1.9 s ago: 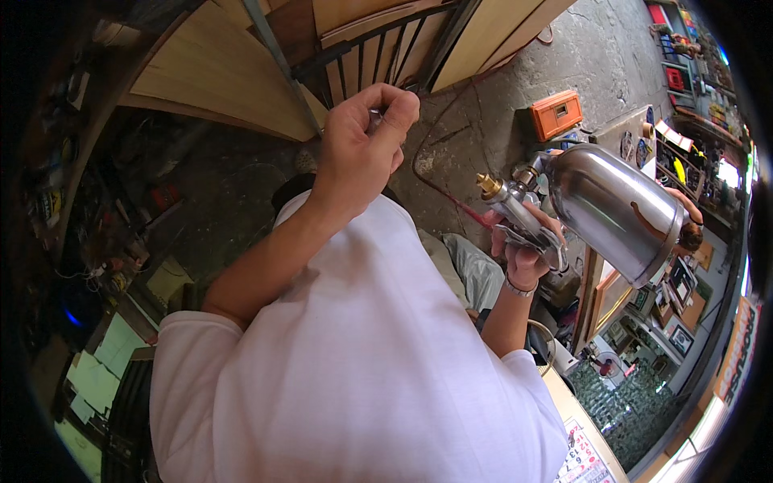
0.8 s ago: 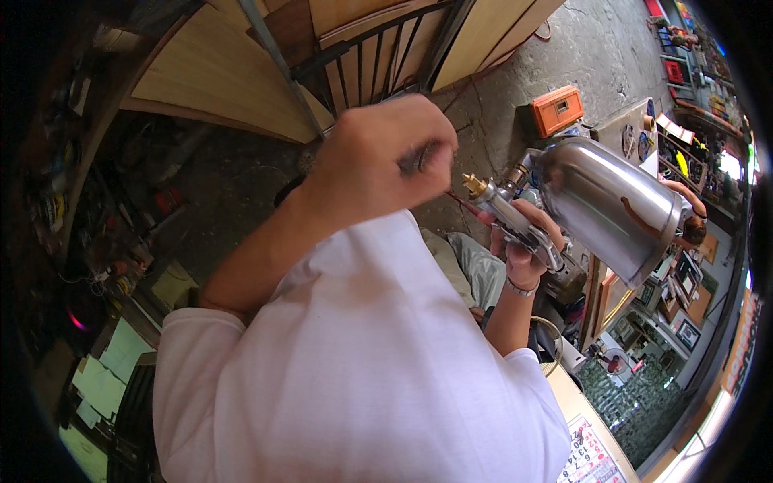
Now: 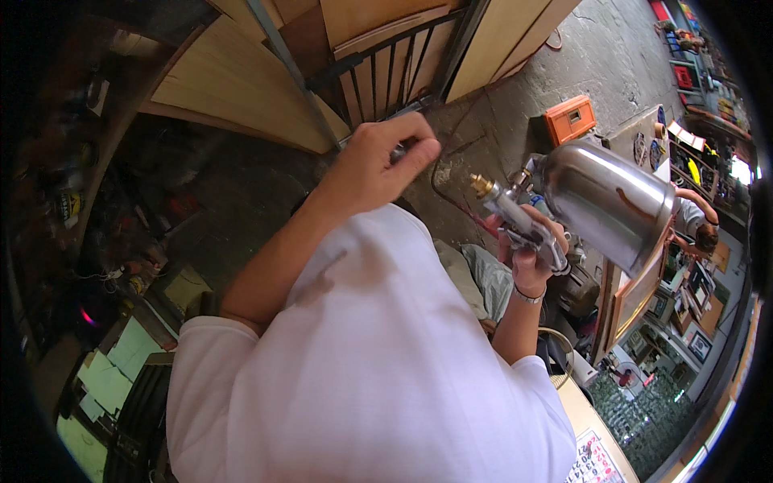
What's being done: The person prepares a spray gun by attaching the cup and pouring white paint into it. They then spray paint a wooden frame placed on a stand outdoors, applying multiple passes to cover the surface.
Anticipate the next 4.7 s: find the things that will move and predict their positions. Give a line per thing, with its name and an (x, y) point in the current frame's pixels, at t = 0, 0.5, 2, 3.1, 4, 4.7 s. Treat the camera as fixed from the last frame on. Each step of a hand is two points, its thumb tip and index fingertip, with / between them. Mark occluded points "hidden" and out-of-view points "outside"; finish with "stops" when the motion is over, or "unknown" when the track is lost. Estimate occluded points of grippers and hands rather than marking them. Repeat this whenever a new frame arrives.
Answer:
metal spray gun with cup: (572, 209) (509, 42) (565, 138) (555, 144) (516, 147) (439, 154)
small metal air cap: (397, 152) (293, 180) (439, 123) hidden (359, 124) (324, 148)
left hand: (433, 146)/(421, 151) (304, 179)/(302, 170) (438, 144)/(436, 101) (397, 109)/(407, 131) (349, 97)/(352, 125) (314, 136)/(323, 126)
right hand: (521, 253)/(511, 201) (471, 77)/(473, 80) (533, 197)/(501, 155) (511, 209)/(487, 157) (450, 204)/(461, 166) (425, 216)/(421, 193)

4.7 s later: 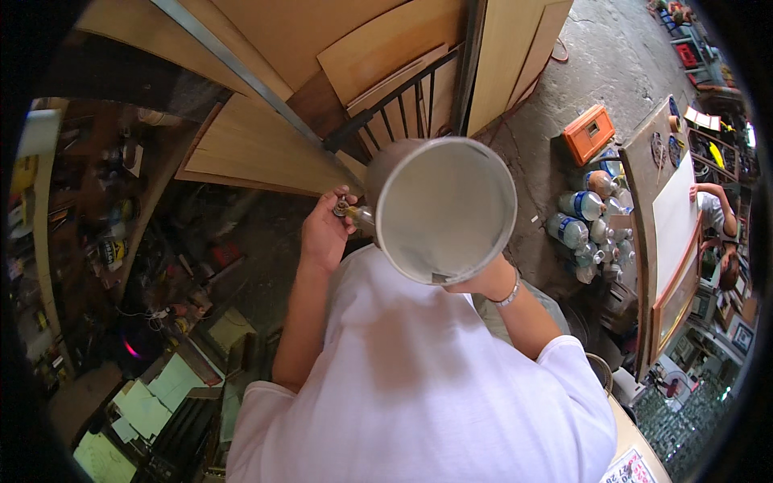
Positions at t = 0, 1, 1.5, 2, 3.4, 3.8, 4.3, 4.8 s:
metal spray gun with cup: (435, 211) (463, 201) (477, 208) (487, 207) (491, 232) (489, 209) (490, 210) (483, 211)
small metal air cap: (343, 208) (367, 215) (377, 222) (386, 216) (396, 232) (391, 233) (390, 218) (386, 234)
left hand: (333, 198)/(340, 187) (369, 230)/(368, 198) (384, 242)/(378, 210) (388, 236)/(376, 198) (401, 245)/(400, 220) (402, 258)/(389, 220) (393, 225)/(395, 202) (394, 257)/(383, 218)
right hand: (428, 268)/(421, 250) (429, 269)/(426, 227) (436, 270)/(435, 227) (443, 273)/(443, 225) (450, 278)/(449, 237) (447, 280)/(442, 232) (446, 272)/(443, 232) (442, 281)/(439, 232)

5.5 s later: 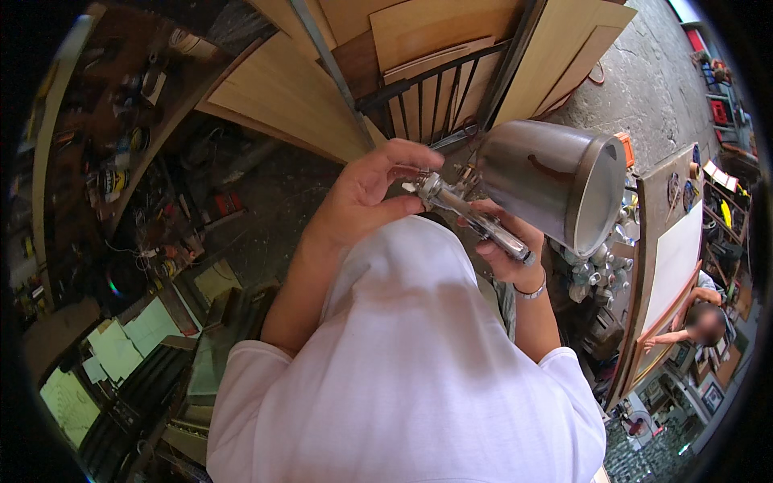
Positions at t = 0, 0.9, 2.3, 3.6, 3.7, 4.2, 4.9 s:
metal spray gun with cup: (524, 193) (529, 199) (534, 200) (545, 122) (555, 104) (517, 67) (525, 50)
small metal air cap: (426, 186) (429, 186) (436, 182) (486, 99) (505, 83) (471, 70) (484, 51)
left hand: (428, 197)/(431, 157) (425, 203)/(427, 138) (413, 171)/(428, 168) (380, 159)/(401, 161) (362, 160)/(381, 164) (350, 156)/(367, 156) (388, 150)/(400, 153)
right hand: (469, 256)/(477, 200) (471, 254)/(477, 208) (473, 255)/(481, 210) (496, 151)/(498, 148) (507, 128)/(509, 128) (491, 99)/(495, 102) (499, 80)/(502, 81)

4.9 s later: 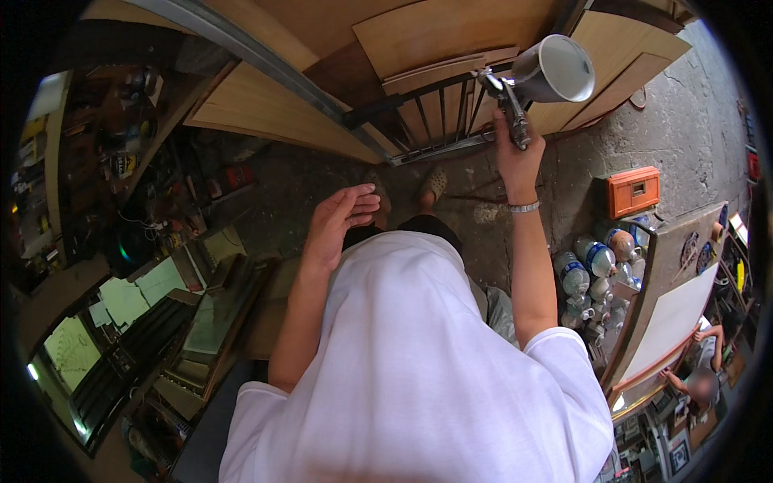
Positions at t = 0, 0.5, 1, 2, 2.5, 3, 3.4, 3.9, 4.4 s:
metal spray gun with cup: (536, 80) (488, 57) (530, 38) (479, 57) (513, 45) (519, 156) (495, 187) (388, 222) (275, 268)
small metal air cap: (484, 76) (448, 71) (491, 37) (433, 62) (472, 43) (455, 133) (415, 168) (320, 223) (230, 276)
left hand: (351, 189)/(370, 187) (341, 206)/(356, 205) (338, 221)/(354, 219) (341, 221)/(354, 217) (340, 221)/(354, 219) (415, 175)/(421, 166) (418, 185)/(410, 160) (311, 235)/(303, 207) (225, 287)/(230, 253)
right hand: (495, 115)/(502, 115) (458, 97)/(466, 103) (494, 57)/(500, 64) (441, 89)/(450, 94) (469, 68)/(478, 73) (468, 181)/(472, 175) (443, 225)/(453, 200) (362, 268)/(357, 248) (281, 306)/(270, 290)

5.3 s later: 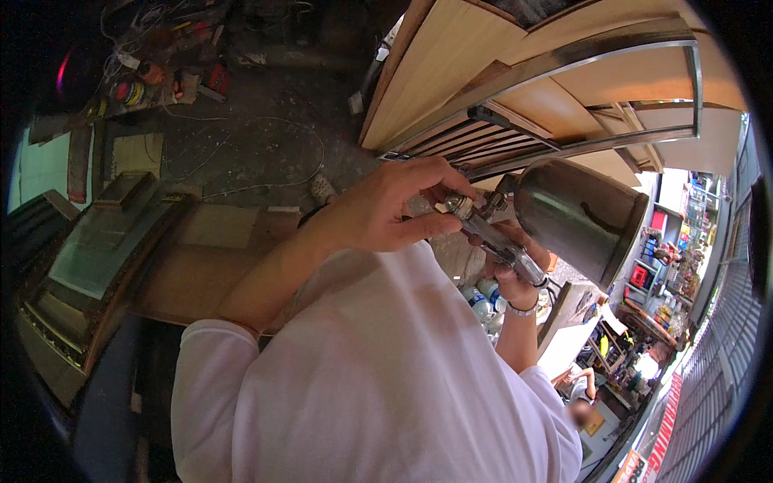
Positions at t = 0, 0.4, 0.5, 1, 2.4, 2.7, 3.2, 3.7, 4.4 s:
metal spray gun with cup: (552, 226) (549, 228) (547, 230) (544, 234) (503, 196) (460, 145) (403, 84) (299, 49) (266, 14)
small metal air cap: (457, 206) (449, 207) (446, 209) (446, 203) (374, 166) (334, 143) (288, 106) (192, 79) (215, 35)
left hand: (455, 227)/(464, 196) (450, 233)/(469, 199) (444, 234)/(465, 202) (435, 203)/(451, 189) (353, 170)/(385, 149) (311, 150)/(340, 127) (266, 114)/(290, 87) (167, 87)/(201, 63) outside
right hand: (489, 272)/(490, 224) (483, 275)/(490, 228) (480, 277)/(488, 228) (480, 270)/(482, 233) (426, 251)/(434, 200) (396, 216)/(400, 168) (366, 160)/(361, 126) (253, 134)/(263, 96) (217, 71)/(238, 52)

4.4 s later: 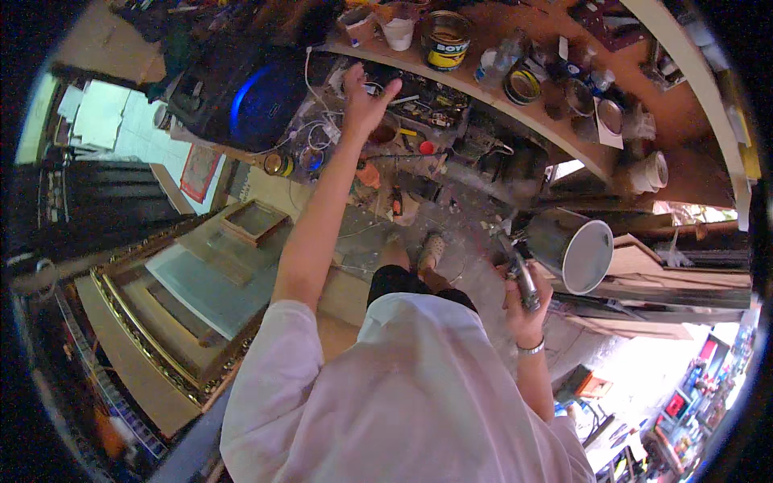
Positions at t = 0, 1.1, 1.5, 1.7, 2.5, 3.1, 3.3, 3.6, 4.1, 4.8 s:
metal spray gun with cup: (551, 254) (532, 251) (527, 247) (533, 259) (547, 297) (543, 301) (542, 302) (544, 302) (543, 302) (542, 310)
small metal air cap: (496, 231) (488, 215) hidden hidden hidden hidden hidden hidden hidden hidden
clear plastic cup of white paint: (397, 29) (400, 75) (519, 179) (571, 239) (610, 318) (610, 332) (610, 333) (608, 335) (608, 338) (603, 350)
left hand: (396, 84)/(362, 67) (417, 98)/(396, 38) (502, 206)/(545, 122) (538, 256)/(612, 192) (572, 324)/(650, 285) (573, 333)/(652, 305) (574, 334)/(652, 306) (571, 337)/(650, 307) (570, 338)/(650, 314) (569, 346)/(645, 327)
right hand: (504, 284)/(516, 266) (487, 263)/(499, 251) (487, 270)/(496, 266) (501, 289)/(510, 280) (514, 331)/(535, 309) (510, 336)/(530, 313) (509, 337)/(530, 314) (510, 337)/(530, 315) (514, 331)/(522, 322) (514, 337)/(522, 327)

